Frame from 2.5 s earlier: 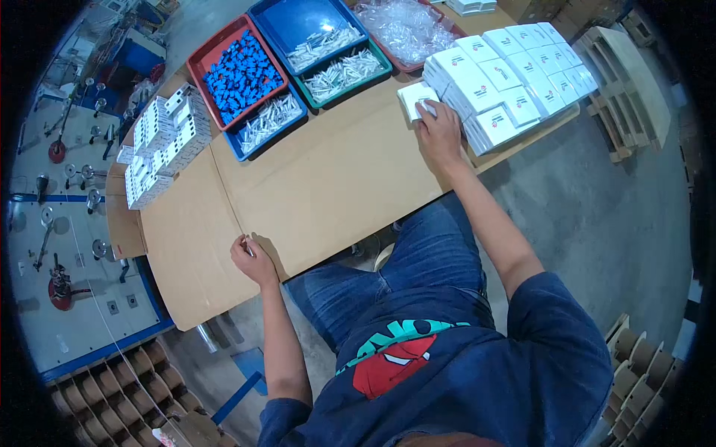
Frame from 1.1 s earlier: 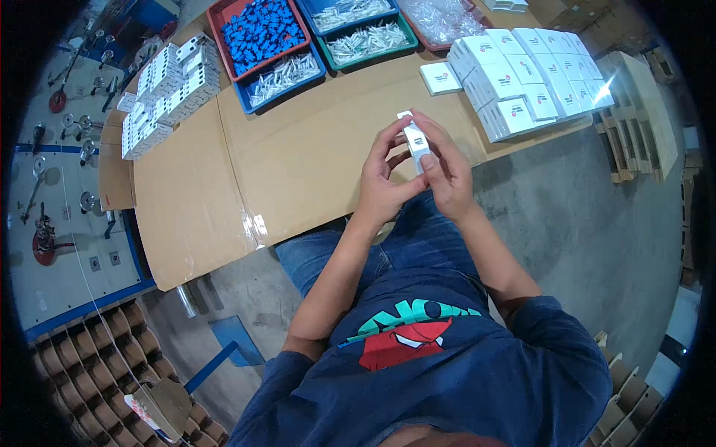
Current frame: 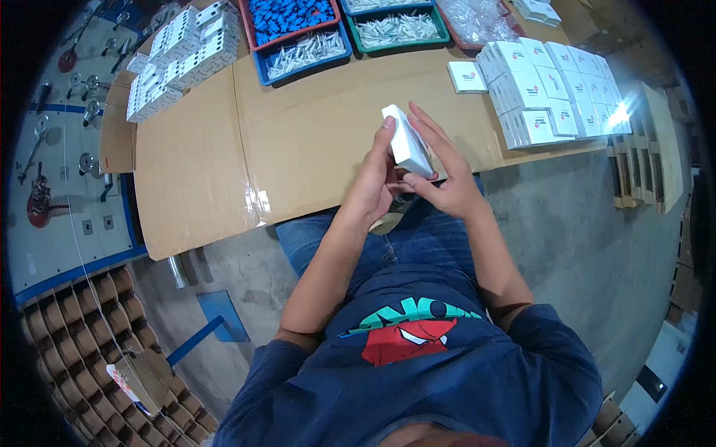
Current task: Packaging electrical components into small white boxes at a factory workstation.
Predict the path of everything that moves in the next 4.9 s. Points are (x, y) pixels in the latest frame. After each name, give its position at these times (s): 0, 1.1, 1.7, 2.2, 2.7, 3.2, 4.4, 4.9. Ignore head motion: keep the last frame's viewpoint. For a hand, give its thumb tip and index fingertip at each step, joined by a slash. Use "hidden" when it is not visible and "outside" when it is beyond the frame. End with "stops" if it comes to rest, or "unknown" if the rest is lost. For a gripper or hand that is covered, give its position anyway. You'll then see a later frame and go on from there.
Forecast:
small white printed box: (408, 142) (407, 140) (406, 138) (405, 140) (391, 141) (395, 154) (362, 164) (341, 171)
left hand: (383, 120)/(410, 132) (395, 131)/(414, 142) (400, 132)/(422, 134) (400, 133)/(423, 138) (413, 181)/(355, 107) (375, 147)/(400, 140) (355, 161)/(354, 153) (376, 192)/(330, 131)
right hand: (406, 177)/(410, 121) (401, 159)/(395, 120) (409, 157)/(398, 125) (413, 156)/(398, 128) (398, 169)/(388, 111) (389, 184)/(377, 137) (366, 199)/(366, 191) (358, 204)/(375, 186)

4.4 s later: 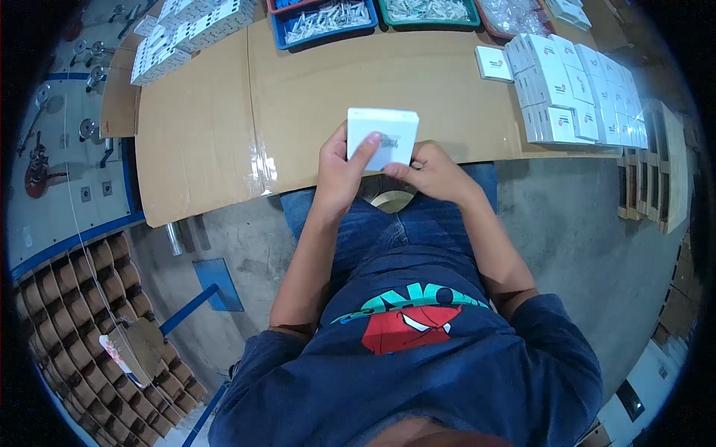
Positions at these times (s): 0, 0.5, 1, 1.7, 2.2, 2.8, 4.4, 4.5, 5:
small white printed box: (381, 139) (359, 144) (368, 142) (357, 132) (361, 135) (359, 133) (370, 138) (366, 137) (363, 138)
left hand: (375, 135)/(374, 126) (395, 169)/(351, 101) (382, 163)/(357, 103) (327, 123)/(347, 106) (364, 129)/(363, 116) (362, 129)/(361, 113) (336, 126)/(378, 120) (351, 129)/(368, 117) (378, 137)/(342, 106)
right hand: (383, 176)/(382, 167) (373, 180)/(392, 163) (384, 171)/(389, 117) (385, 153)/(388, 131) (374, 167)/(363, 120) (373, 160)/(362, 121) (377, 182)/(358, 128) (380, 169)/(364, 121) (386, 158)/(368, 124)

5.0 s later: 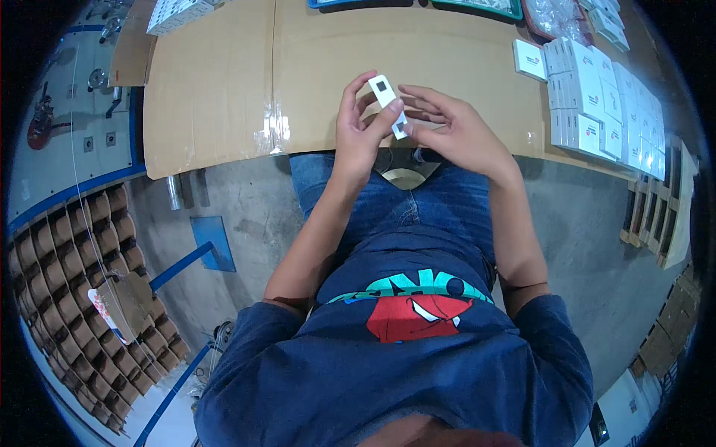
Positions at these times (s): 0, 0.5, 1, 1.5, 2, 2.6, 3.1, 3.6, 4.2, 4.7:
small white printed box: (389, 107) (408, 106) (393, 96) (401, 112) (410, 113) (408, 112) (409, 112) (414, 108) (414, 109) (408, 108)
left hand: (406, 109)/(371, 73) (421, 129)/(394, 74) (405, 106)/(380, 71) (364, 82)/(411, 100) (400, 101)/(414, 106) (397, 109)/(420, 111) (402, 108)/(420, 109) (395, 99)/(421, 101) (397, 100)/(420, 98) (399, 103)/(424, 102)
right hand: (411, 131)/(396, 95) (414, 135)/(403, 121) (427, 131)/(412, 94) (413, 145)/(399, 87) (402, 132)/(402, 83) (417, 130)/(399, 96) (421, 125)/(402, 98) (420, 105)/(403, 81) (408, 138)/(402, 82) (416, 130)/(400, 93)

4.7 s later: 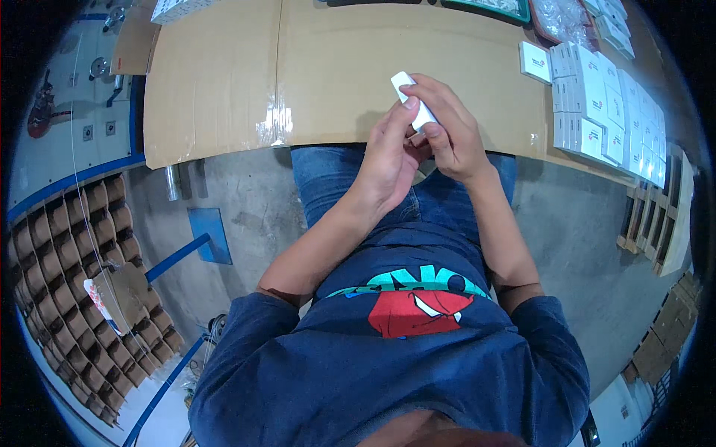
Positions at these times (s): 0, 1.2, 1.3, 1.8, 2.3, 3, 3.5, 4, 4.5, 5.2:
small white printed box: (415, 103) (425, 92) (415, 99) (419, 99) (419, 100) (423, 103) (417, 109) (418, 105) (415, 105) (423, 101)
left hand: (407, 97)/(430, 98) (405, 106)/(398, 72) (393, 94)/(417, 87) (406, 100)/(420, 92) (409, 105)/(428, 100) (410, 104)/(433, 104) (373, 81)/(427, 103) (385, 85)/(428, 97) (388, 90)/(425, 97) (422, 138)/(379, 55)
right hand: (423, 124)/(408, 87) (421, 112)/(410, 70) (417, 116)/(406, 78) (417, 118)/(404, 87) (423, 120)/(409, 92) (437, 121)/(415, 85) (409, 140)/(409, 81) (420, 128)/(409, 74) (429, 129)/(407, 78) (410, 152)/(427, 69)

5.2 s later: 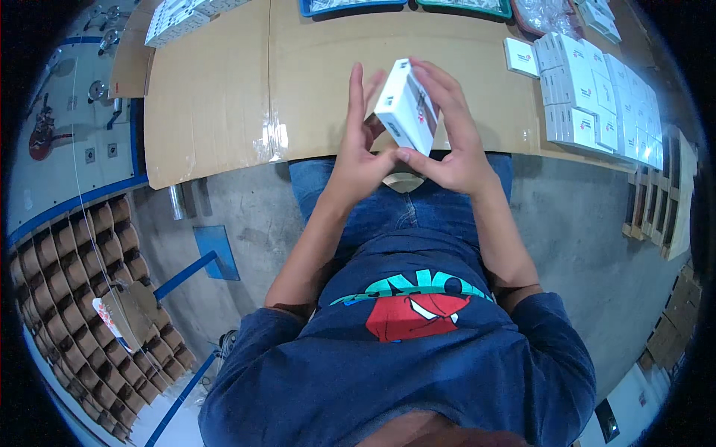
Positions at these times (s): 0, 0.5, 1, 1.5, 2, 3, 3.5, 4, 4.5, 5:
small white printed box: (407, 108) (396, 122) (413, 114) (409, 112) (392, 110) (398, 109) (390, 109) (405, 115) (405, 108) (405, 107)
left hand: (409, 144)/(362, 67) (355, 97)/(404, 102) (375, 88)/(423, 97) (368, 86)/(419, 97) (369, 93)/(412, 98) (372, 88)/(417, 89) (364, 107)/(399, 94) (375, 93)/(419, 102) (387, 98)/(416, 101) (387, 96)/(412, 101)
right hand: (399, 159)/(407, 77) (403, 150)/(394, 99) (419, 115)/(407, 95) (417, 105)/(403, 91) (413, 136)/(398, 90) (413, 120)/(393, 87) (406, 127)/(395, 76) (404, 134)/(390, 90) (407, 120)/(394, 91) (414, 116)/(398, 87)

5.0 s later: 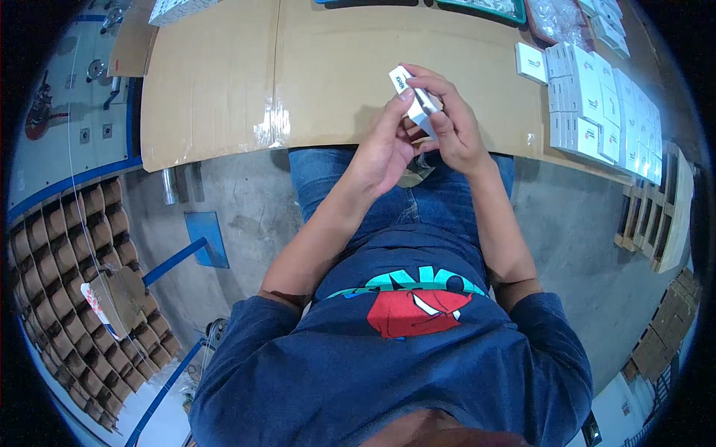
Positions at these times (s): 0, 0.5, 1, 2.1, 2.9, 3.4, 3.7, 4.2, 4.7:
left hand: (400, 88)/(424, 95) (380, 81)/(426, 93) (409, 92)/(437, 105) (412, 95)/(434, 96) (404, 91)/(436, 104) (408, 95)/(432, 97) (409, 95)/(431, 97) (409, 89)/(434, 98) (372, 75)/(422, 87)
right hand: (426, 111)/(412, 80) (430, 118)/(417, 81) (423, 128)/(420, 70) (438, 113)/(418, 73) (422, 124)/(412, 86) (429, 114)/(414, 85) (434, 111)/(415, 81) (436, 100)/(417, 79) (436, 128)/(425, 72)

